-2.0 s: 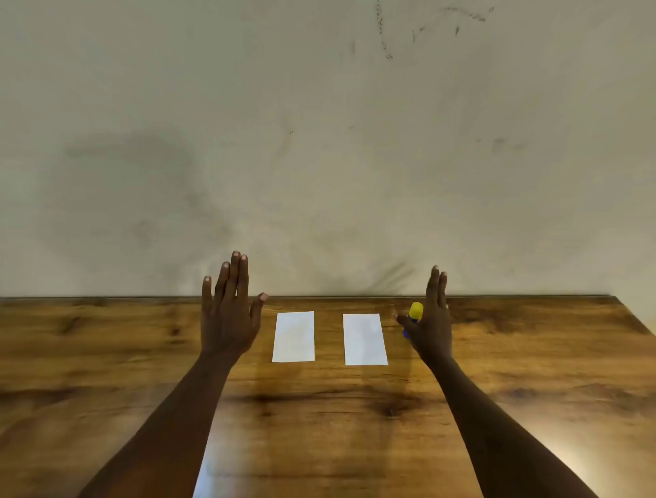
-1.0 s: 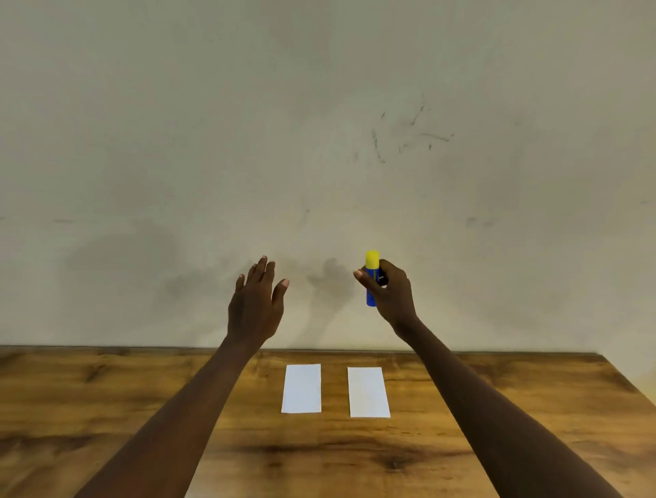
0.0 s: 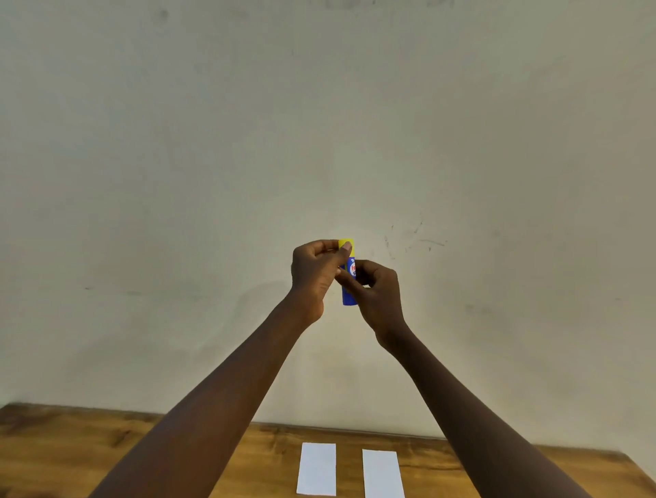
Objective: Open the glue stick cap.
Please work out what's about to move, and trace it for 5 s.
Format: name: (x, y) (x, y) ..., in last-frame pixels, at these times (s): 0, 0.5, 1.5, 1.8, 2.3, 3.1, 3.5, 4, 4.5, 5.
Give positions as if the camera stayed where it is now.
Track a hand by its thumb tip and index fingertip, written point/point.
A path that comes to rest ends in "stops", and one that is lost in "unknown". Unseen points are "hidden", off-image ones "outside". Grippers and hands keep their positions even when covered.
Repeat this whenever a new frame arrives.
blue glue stick: (350, 276) (358, 276) (357, 297) (363, 272) (348, 263) (345, 248) (350, 242) (353, 235) (352, 230) (354, 227)
yellow glue stick cap: (346, 246) (351, 249) (323, 243) (330, 253) (315, 252) (315, 234) (322, 228) (324, 220) stops
left hand: (348, 244)/(343, 245) (351, 244)/(356, 247) (319, 240)/(337, 237) (325, 242)/(341, 249) (348, 250)/(333, 248) (342, 234)/(331, 237) (349, 227)/(341, 227) (351, 221)/(337, 227) (349, 215)/(347, 219) (351, 214)/(353, 219)
right hand: (335, 269)/(336, 269) (349, 264)/(344, 282) (355, 283)/(339, 292) (363, 261)/(348, 265) (343, 271)/(354, 266) (356, 259)/(348, 257) (359, 259)/(349, 257) (340, 260)/(358, 252) (349, 245)/(363, 235) (362, 238)/(369, 226)

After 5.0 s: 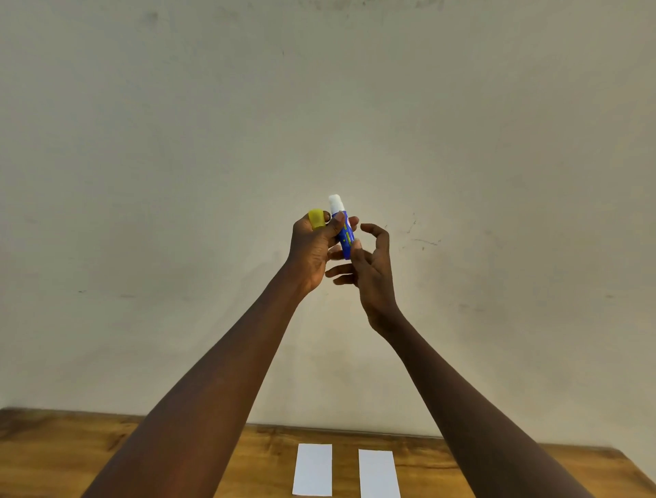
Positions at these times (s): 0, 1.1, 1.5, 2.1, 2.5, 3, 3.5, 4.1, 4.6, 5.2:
blue glue stick: (343, 228) (341, 232) (343, 230) (343, 230) (341, 237) (340, 246) (338, 240) (346, 242) (347, 253) (348, 268)
yellow glue stick cap: (317, 218) (316, 221) (316, 218) (317, 220) (316, 227) (316, 234) (312, 230) (319, 233) (315, 239) (318, 258)
left hand: (342, 215)/(343, 220) (340, 219)/(333, 226) (341, 215)/(336, 221) (344, 219)/(339, 223) (342, 226)/(335, 230) (337, 232)/(334, 235) (336, 228)/(329, 234) (346, 235)/(333, 237) (345, 249)/(329, 245) (349, 267)/(334, 259)
right hand: (353, 239)/(359, 227) (340, 257)/(351, 234) (335, 254)/(358, 232) (342, 253)/(362, 228) (349, 260)/(364, 223) (346, 264)/(365, 237) (339, 260)/(361, 239) (343, 256)/(361, 237) (339, 285)/(337, 245) (351, 285)/(345, 256)

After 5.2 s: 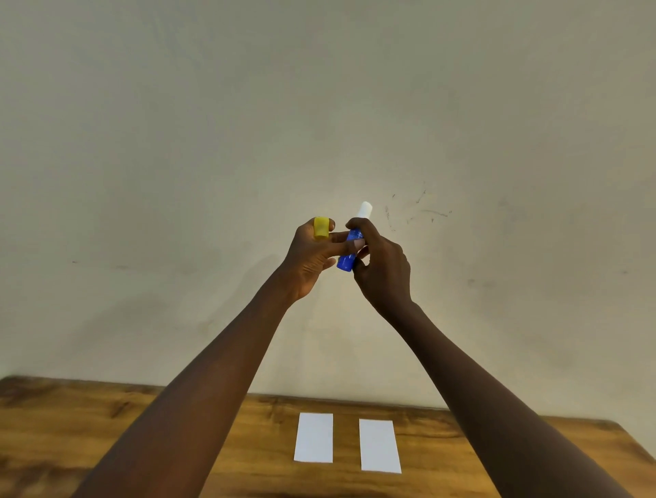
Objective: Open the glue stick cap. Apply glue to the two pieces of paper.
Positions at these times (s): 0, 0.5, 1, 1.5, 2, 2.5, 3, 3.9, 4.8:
blue glue stick: (355, 238) (353, 311) (340, 403) (320, 430) (340, 486) (342, 481) (336, 455) (310, 476) (340, 448)
yellow glue stick cap: (322, 227) (311, 304) (287, 395) (281, 425) (277, 461) (279, 480) stops
white piece of paper: (315, 437) (315, 437) (315, 437) (310, 434) (323, 493) outside stops
left hand: (355, 238)/(339, 229) (330, 304)/(326, 313) (304, 405)/(298, 401) (293, 433)/(276, 410) (298, 474)/(282, 461) (313, 494)/(280, 468) (316, 494)/(282, 467) (307, 493)/(281, 469) (315, 493)/(276, 465)
right hand: (357, 258)/(352, 226) (348, 333)/(349, 302) (335, 417)/(330, 391) (307, 451)/(311, 420) outside/(324, 477) outside/(325, 478) (328, 451)/(323, 455) (300, 486)/(300, 484) (330, 455)/(334, 448)

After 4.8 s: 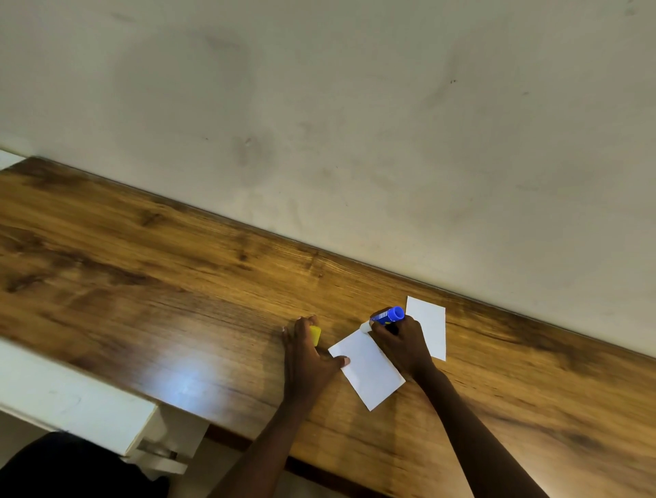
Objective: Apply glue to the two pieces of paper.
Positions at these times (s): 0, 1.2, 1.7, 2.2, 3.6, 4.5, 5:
blue glue stick: (383, 319) (369, 346) (382, 337) (345, 346) (390, 326) (373, 345) (376, 329)
yellow glue stick cap: (315, 335) (309, 344) (309, 343) (306, 341) (307, 342) (305, 346) (354, 372)
white piece of paper: (367, 369) (352, 372) (353, 363) (355, 364) (358, 364) (352, 359) (363, 357)
left hand: (349, 353)/(312, 316) (340, 363)/(306, 321) (341, 360)/(302, 316) (338, 357)/(299, 316) (340, 361)/(298, 314) (342, 359)/(306, 327) (356, 384)/(351, 348)
right hand: (372, 323)/(375, 316) (366, 363)/(352, 335) (365, 343)/(366, 323) (335, 350)/(336, 342) (379, 333)/(385, 324) (362, 368)/(359, 333) (374, 355)/(361, 321)

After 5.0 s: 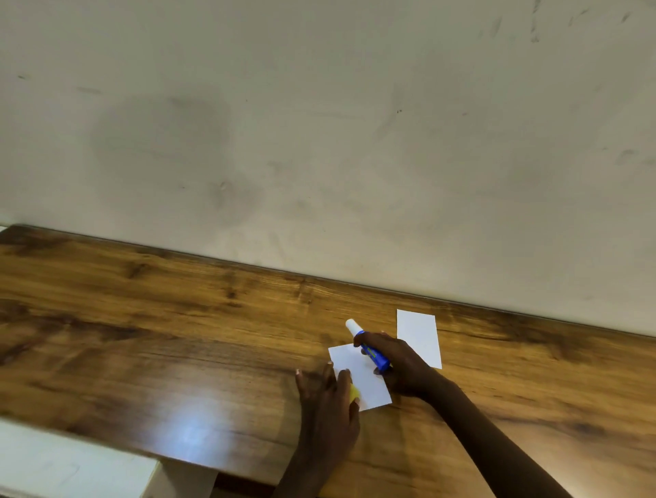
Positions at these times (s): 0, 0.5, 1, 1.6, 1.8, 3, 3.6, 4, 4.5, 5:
blue glue stick: (369, 347) (375, 343) (356, 332) (352, 335) (363, 333) (387, 377) (383, 346) (401, 356) (367, 359) (383, 354)
yellow glue stick cap: (354, 393) (357, 400) (355, 399) (356, 400) (355, 401) (357, 396) (358, 404) (360, 407) (358, 412) (357, 412)
white piece of paper: (360, 377) (363, 378) (364, 376) (364, 377) (365, 376) (366, 375) (377, 382) stops
left hand: (357, 406)/(348, 370) (373, 424)/(359, 390) (364, 390)/(349, 355) (367, 395)/(351, 358) (366, 398)/(351, 359) (356, 396)/(342, 363) (358, 407)/(352, 369) (365, 405)/(359, 367) (367, 413)/(347, 369) (363, 416)/(355, 371)
right hand: (371, 373)/(353, 341) (368, 341)/(365, 343) (346, 331)/(351, 340) (340, 338)/(345, 342) (351, 334)/(355, 339) (366, 393)/(376, 362) (388, 376)/(368, 339) (388, 353)/(385, 340) (360, 358)/(358, 360) (376, 354)/(375, 355)

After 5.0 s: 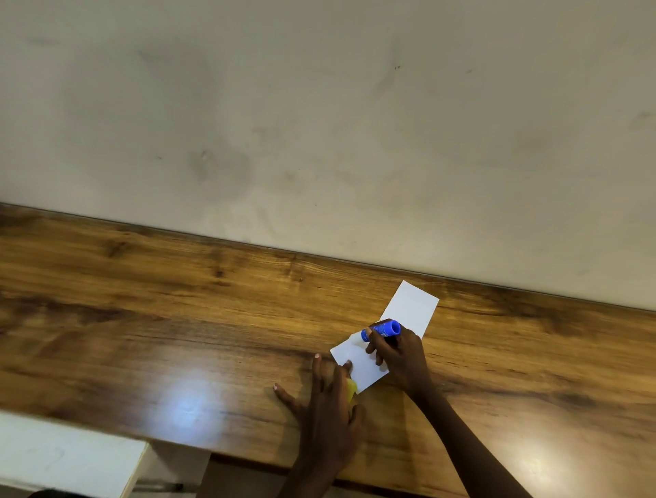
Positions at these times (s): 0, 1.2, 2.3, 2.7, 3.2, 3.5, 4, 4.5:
blue glue stick: (377, 332) (410, 315) (413, 324) (417, 310) (433, 336) (450, 353) (449, 360) (485, 355)
yellow glue stick cap: (351, 389) (350, 385) (351, 366) (342, 350) (356, 335) (398, 366) (413, 382) (404, 365)
white piece of paper: (369, 356) (371, 350) (377, 360) (358, 363) (343, 353) stops
white piece of paper: (410, 311) (410, 311) (410, 311) (412, 310) (417, 341) (432, 362) (436, 378) (459, 386)
left hand: (357, 393)/(348, 349) (351, 390)/(347, 350) (356, 365)/(340, 336) (332, 359)/(326, 321) (361, 337)/(347, 314) (407, 362)/(390, 332) (423, 441)/(412, 393) (415, 350)/(409, 339)
right hand: (369, 332)/(368, 332) (404, 312)/(399, 310) (399, 323)/(407, 303) (403, 318)/(404, 294) (421, 362)/(418, 322) (434, 387)/(434, 340) (436, 399)/(432, 346) (471, 359)/(472, 340)

